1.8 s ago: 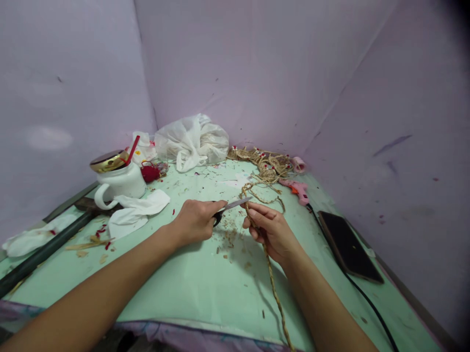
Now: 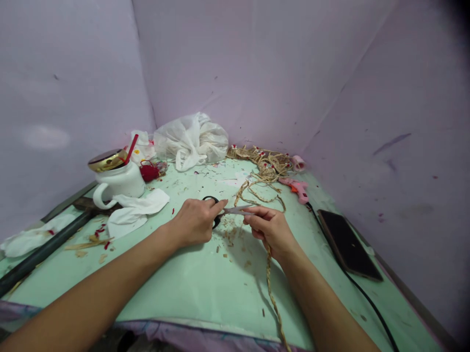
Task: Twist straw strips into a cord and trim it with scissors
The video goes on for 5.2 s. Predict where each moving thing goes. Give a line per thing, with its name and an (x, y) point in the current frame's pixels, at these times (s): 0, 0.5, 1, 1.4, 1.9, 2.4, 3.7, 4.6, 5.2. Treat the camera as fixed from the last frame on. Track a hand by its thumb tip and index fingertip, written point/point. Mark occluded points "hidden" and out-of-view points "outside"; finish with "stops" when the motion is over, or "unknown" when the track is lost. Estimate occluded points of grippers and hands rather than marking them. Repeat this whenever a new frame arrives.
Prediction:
black-handled scissors: (227, 210) (225, 206) (225, 207) (224, 201) (224, 203) (215, 194) (213, 188) (228, 209) (230, 210)
twisted straw cord: (265, 237) (266, 235) (266, 235) (266, 235) (266, 235) (259, 233) (255, 232) (260, 235) (261, 233)
left hand: (208, 219)/(227, 203) (210, 217)/(225, 199) (208, 217)/(224, 200) (209, 215)/(223, 202) (207, 214)/(223, 202) (222, 207)/(220, 198) (222, 202)/(218, 192) (214, 222)/(225, 204) (217, 223)/(227, 218)
right hand: (245, 217)/(242, 213) (246, 212)/(246, 209) (246, 212)/(245, 211) (246, 211)/(246, 209) (247, 213)/(247, 210) (250, 226)/(238, 212) (242, 211)/(237, 208) (248, 210)/(243, 212) (250, 207)/(246, 210)

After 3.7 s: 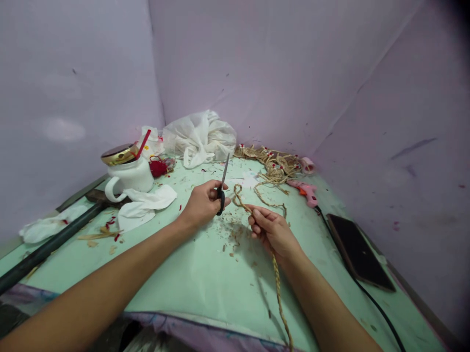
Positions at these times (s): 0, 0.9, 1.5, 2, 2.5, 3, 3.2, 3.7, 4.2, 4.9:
black-handled scissors: (222, 187) (236, 208) (238, 209) (224, 194) (226, 194) (239, 211) (238, 209) (236, 209) (224, 194) (225, 193)
twisted straw cord: (264, 233) (269, 236) (270, 234) (250, 241) (251, 239) (267, 234) (267, 234) (269, 234) (258, 236) (247, 242)
left hand: (231, 201)/(227, 191) (222, 221)/(233, 203) (225, 221)/(235, 217) (236, 201)/(231, 194) (240, 207)/(232, 195) (225, 224)/(235, 207) (224, 223)/(234, 206) (221, 220)/(233, 213) (235, 204)/(230, 197) (238, 207)/(231, 193)
right hand: (252, 211)/(246, 208) (258, 210)/(252, 212) (260, 207)/(256, 210) (243, 226)/(237, 225) (238, 225)/(236, 225) (257, 210)/(252, 203) (257, 210)/(251, 206) (257, 211)/(252, 205) (250, 214)/(243, 217) (236, 233)/(239, 228)

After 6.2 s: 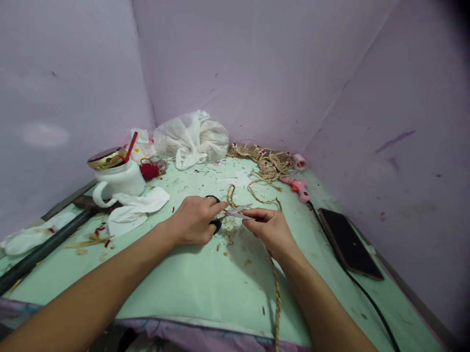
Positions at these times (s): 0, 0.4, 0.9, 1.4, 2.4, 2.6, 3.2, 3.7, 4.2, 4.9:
black-handled scissors: (225, 212) (226, 215) (225, 215) (226, 216) (213, 183) (215, 185) (222, 194) (228, 211) (228, 212) (227, 217)
twisted straw cord: (262, 234) (262, 235) (261, 235) (260, 236) (230, 232) (235, 235) (245, 232) (260, 230) (262, 232) (262, 233)
left hand: (212, 223)/(227, 207) (208, 224)/(224, 211) (207, 225)/(221, 216) (206, 225)/(221, 219) (220, 203)/(220, 186) (222, 205)/(223, 188) (229, 203)/(225, 198) (216, 225)/(228, 207) (215, 226)/(227, 210) (208, 224)/(223, 218)
right hand: (245, 223)/(239, 215) (246, 224)/(238, 217) (243, 223)/(239, 219) (243, 223)/(237, 219) (225, 237)/(226, 232) (230, 226)/(223, 227) (234, 222)/(232, 227) (246, 217)/(239, 213) (245, 220)/(236, 214) (243, 222)/(240, 223)

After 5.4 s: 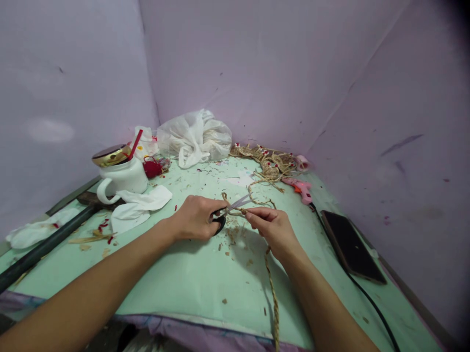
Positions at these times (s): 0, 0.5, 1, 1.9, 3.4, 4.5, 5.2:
black-handled scissors: (228, 209) (229, 213) (228, 214) (213, 194) (230, 206) (229, 216) (215, 192)
twisted straw cord: (264, 230) (264, 230) (262, 232) (250, 225) (263, 228) (264, 230) (248, 231)
left hand: (215, 220)/(227, 214) (216, 225)/(227, 212) (214, 227)/(226, 215) (223, 201)/(220, 196) (218, 220)/(228, 205) (211, 226)/(229, 217) (228, 202)/(222, 191)
right hand: (245, 215)/(242, 215) (246, 218)/(239, 214) (245, 218)/(239, 215) (238, 220)/(236, 219) (248, 215)/(246, 214) (245, 219)/(241, 219) (234, 230)/(235, 229)

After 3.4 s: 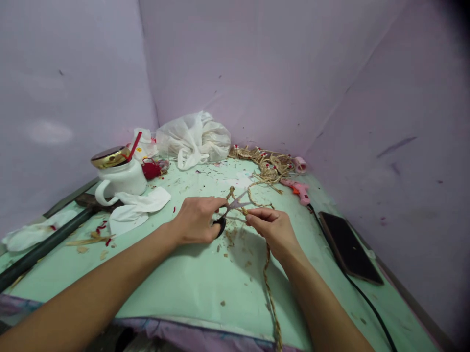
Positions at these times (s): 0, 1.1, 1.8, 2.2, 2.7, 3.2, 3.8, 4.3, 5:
black-handled scissors: (229, 207) (228, 217) (214, 193) (220, 194) (220, 193) (227, 211) (227, 214) (226, 214) (222, 192)
twisted straw cord: (262, 230) (263, 232) (247, 233) (241, 244) (253, 229) (261, 229) (260, 232) (259, 230) (248, 235)
left hand: (217, 222)/(227, 207) (210, 228)/(228, 219) (227, 203)/(221, 193) (231, 209)/(226, 192) (228, 206)/(224, 194) (216, 222)/(226, 207) (212, 225)/(221, 218) (211, 225)/(223, 219) (221, 193)/(226, 197)
right hand: (246, 217)/(245, 215) (244, 221)/(240, 221) (233, 232)/(234, 230) (233, 231)/(227, 229) (240, 215)/(238, 217) (248, 215)/(243, 212) (247, 220)/(239, 216) (247, 217)/(241, 217) (236, 221)/(231, 230)

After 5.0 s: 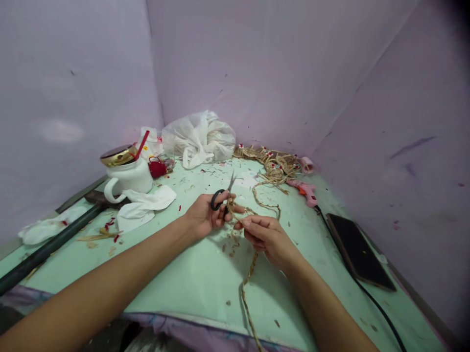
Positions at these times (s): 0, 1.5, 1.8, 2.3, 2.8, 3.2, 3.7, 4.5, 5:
black-handled scissors: (228, 192) (215, 181) (235, 205) (231, 209) (230, 208) (224, 193) (219, 192) (233, 211) (234, 214)
twisted straw cord: (253, 236) (249, 228) (259, 232) (265, 229) (265, 228) (260, 228) (247, 235) (262, 229) (262, 229)
left hand: (227, 193)/(232, 196) (222, 193)/(217, 185) (222, 219)/(231, 203) (215, 216)/(227, 204) (214, 216)/(228, 204) (228, 209)/(227, 200) (231, 203)/(223, 196) (220, 223)/(233, 203) (222, 230)/(234, 214)
right hand: (242, 221)/(236, 230) (240, 221)/(238, 216) (246, 219)/(246, 214) (255, 215)/(252, 207) (255, 214)/(254, 206) (254, 212)/(248, 211) (245, 230)/(240, 231) (250, 217)/(246, 211) (249, 218)/(244, 218)

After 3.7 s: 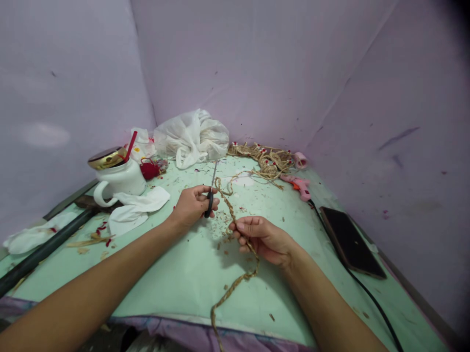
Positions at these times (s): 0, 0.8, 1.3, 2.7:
black-handled scissors: (211, 191) (227, 209) (228, 212) (216, 194)
twisted straw cord: (239, 233) (256, 226) (255, 226) (240, 226)
left hand: (224, 201)/(216, 194) (214, 221)/(226, 201) (216, 228)/(227, 212) (227, 207)/(222, 194)
right hand: (237, 227)/(233, 229) (243, 215)/(239, 208) (242, 216)/(237, 216) (235, 221)/(232, 221)

